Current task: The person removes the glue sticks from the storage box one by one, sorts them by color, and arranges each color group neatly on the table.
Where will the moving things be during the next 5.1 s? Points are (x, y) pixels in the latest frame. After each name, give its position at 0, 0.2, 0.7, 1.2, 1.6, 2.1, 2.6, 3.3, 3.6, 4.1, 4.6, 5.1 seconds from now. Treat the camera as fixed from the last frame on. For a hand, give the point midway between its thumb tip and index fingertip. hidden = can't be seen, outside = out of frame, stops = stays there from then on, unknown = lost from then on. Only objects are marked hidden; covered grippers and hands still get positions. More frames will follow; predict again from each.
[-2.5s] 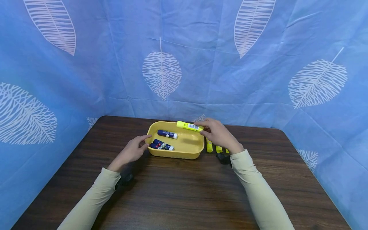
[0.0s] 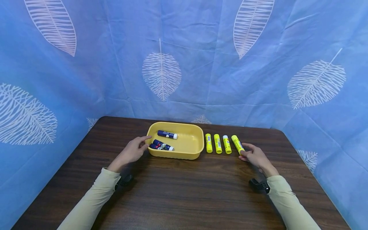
right hand: (246, 148) (245, 148) (243, 149) (242, 150) (242, 150) (243, 151) (243, 151) (243, 148) (231, 137) (195, 135) (176, 145) (174, 148)

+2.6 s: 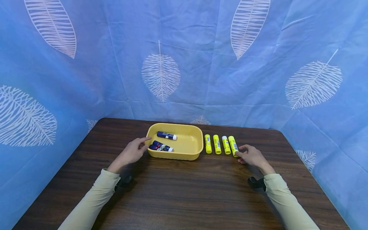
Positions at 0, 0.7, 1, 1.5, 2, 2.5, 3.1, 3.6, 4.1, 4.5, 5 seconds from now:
blue glue stick with colorful label: (163, 146) (163, 146) (163, 146) (163, 146) (163, 146) (163, 146) (162, 146) (164, 145) (166, 145) (170, 136) (191, 127)
right hand: (242, 151) (242, 148) (230, 138) (194, 136) (176, 146) (173, 149) (172, 150) (173, 151) (176, 146) (179, 136) (202, 128)

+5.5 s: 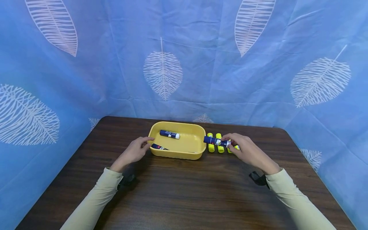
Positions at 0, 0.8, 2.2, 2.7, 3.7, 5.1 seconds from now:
blue glue stick with colorful label: (217, 142) (225, 168) (225, 166) (216, 165) stops
right hand: (229, 144) (231, 169) (227, 165) (219, 164) stops

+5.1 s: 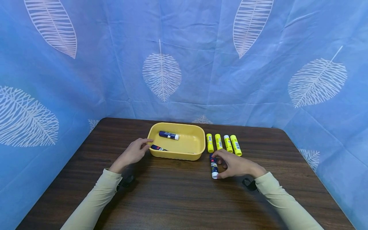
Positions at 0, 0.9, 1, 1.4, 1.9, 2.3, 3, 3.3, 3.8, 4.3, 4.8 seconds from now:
blue glue stick with white base: (169, 135) (169, 135) (169, 135) (169, 135) (169, 135) (169, 135) (168, 135) (168, 135) (170, 131) (187, 132) (212, 140)
right hand: (218, 167) (217, 163) (217, 160) (207, 140) (189, 129) (179, 130) (177, 136) (177, 136) (180, 132) (197, 135) (222, 145)

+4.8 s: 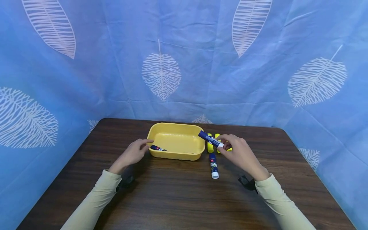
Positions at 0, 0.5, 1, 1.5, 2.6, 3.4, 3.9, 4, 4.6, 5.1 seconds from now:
blue glue stick with white base: (211, 140) (229, 155) (230, 166) (228, 166) stops
right hand: (222, 145) (239, 161) (239, 170) (232, 169) (227, 170) stops

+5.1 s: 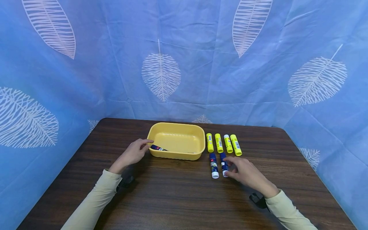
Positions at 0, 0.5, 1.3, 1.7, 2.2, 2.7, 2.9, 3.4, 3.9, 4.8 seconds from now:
dark blue glue stick with white base: hidden hidden hidden hidden hidden (184, 141) (186, 136) (212, 142) (236, 156) (236, 166)
right hand: (228, 167) (228, 166) (193, 139) (180, 149) (184, 150) (182, 139) (184, 132) (211, 134) (237, 146) (239, 158)

